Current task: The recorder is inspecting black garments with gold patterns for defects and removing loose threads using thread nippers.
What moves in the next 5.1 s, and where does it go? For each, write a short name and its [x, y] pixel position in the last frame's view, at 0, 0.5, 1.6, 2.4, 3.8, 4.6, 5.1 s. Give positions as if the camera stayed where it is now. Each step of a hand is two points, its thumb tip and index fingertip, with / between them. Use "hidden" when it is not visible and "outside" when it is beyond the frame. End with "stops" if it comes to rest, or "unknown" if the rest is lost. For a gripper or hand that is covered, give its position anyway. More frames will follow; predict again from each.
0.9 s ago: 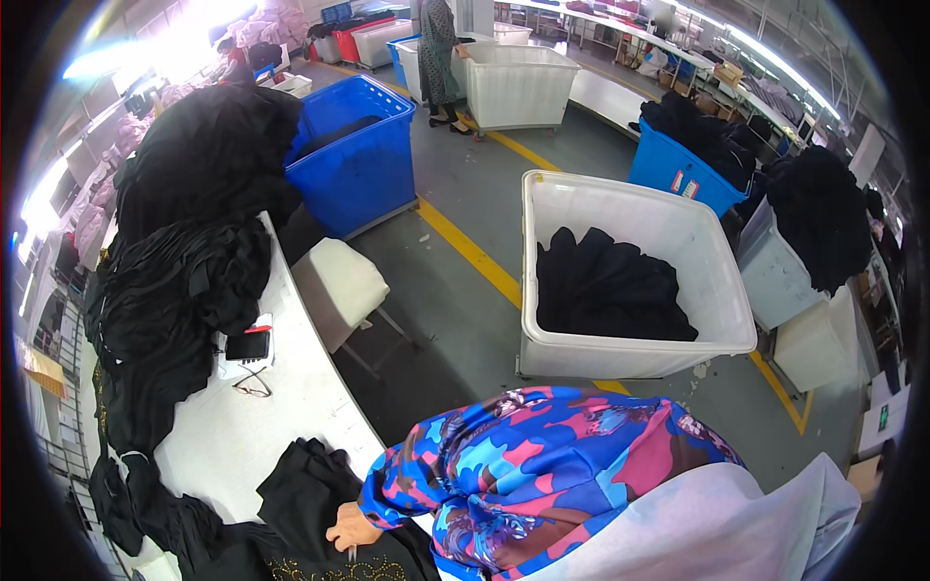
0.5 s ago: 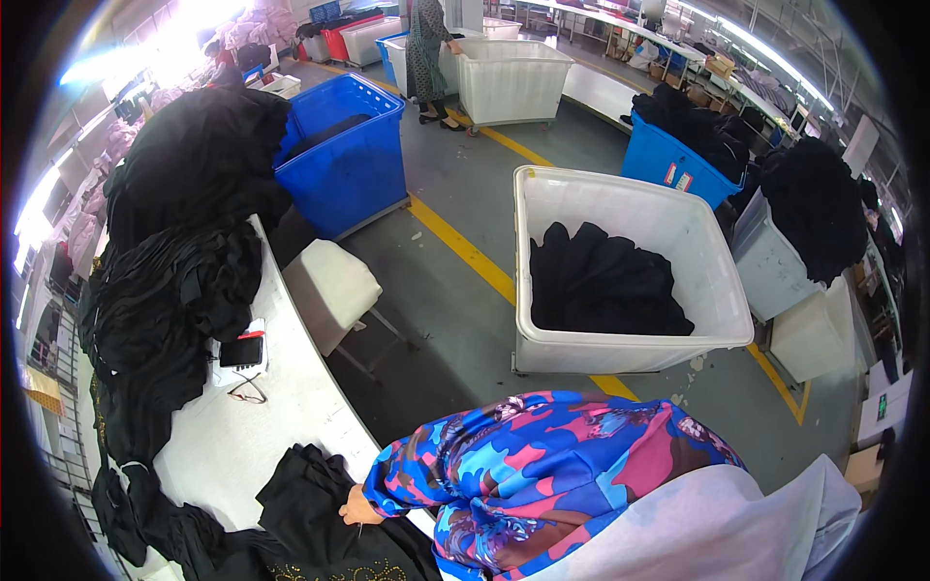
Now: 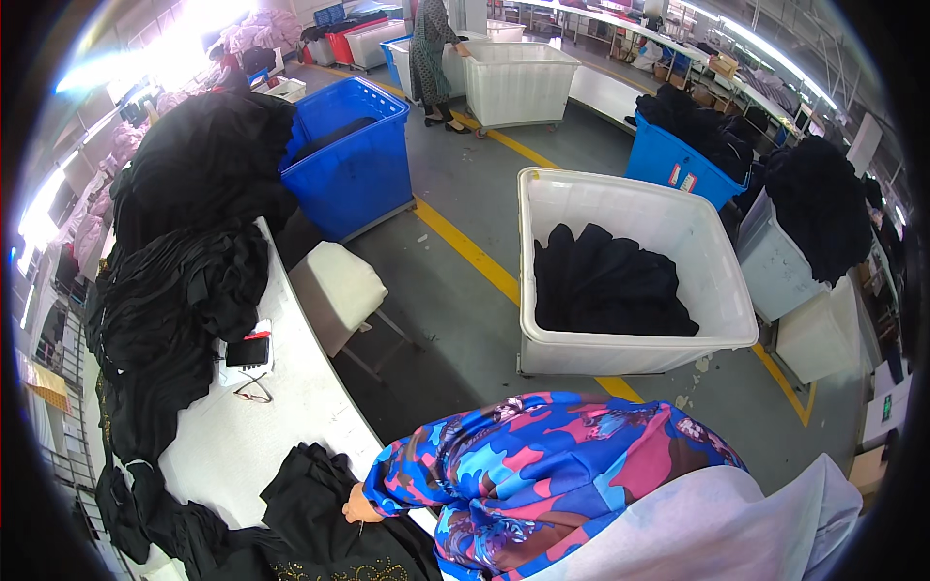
metal thread nippers: [360, 527] [361, 524] [361, 530] [359, 526] hidden [363, 546] outside
left hand: [406, 572]/[384, 578] [406, 572]/[385, 578] [407, 576]/outside [405, 576]/outside [403, 578]/outside outside outside
right hand: [365, 518]/[357, 516] [366, 516]/[356, 515] [371, 519]/[354, 519] [369, 517]/[356, 517] [371, 520]/[360, 516] [372, 541]/[367, 539] outside

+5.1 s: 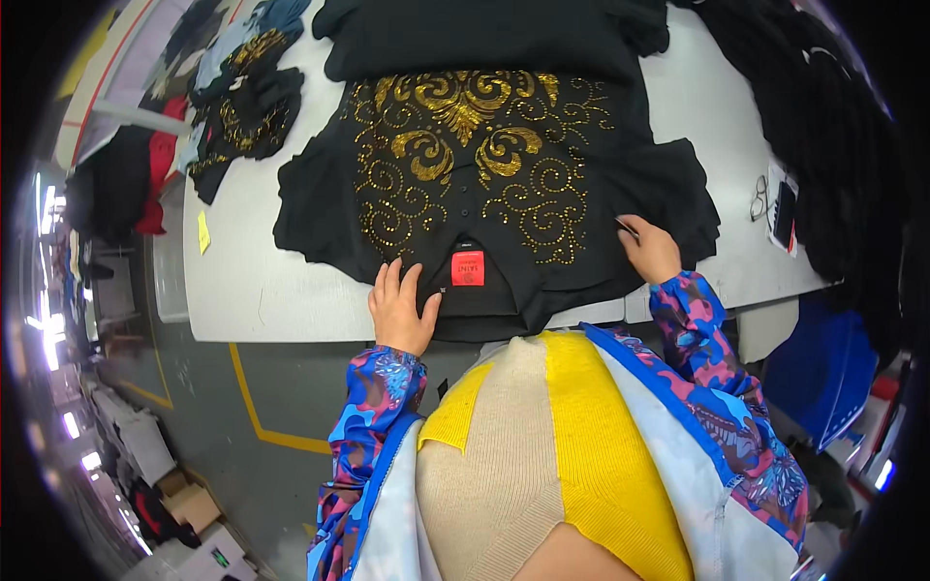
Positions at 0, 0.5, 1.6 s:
metal thread nippers: [628, 228] [503, 264] [499, 285]
black shirt with gold pattern: [477, 182] [470, 184] [461, 195]
left hand: [434, 296]/[417, 265] [416, 305]/[395, 285] [405, 288]/[408, 279]
right hand: [620, 234]/[619, 220] [502, 270]/[491, 247] [504, 289]/[489, 258]

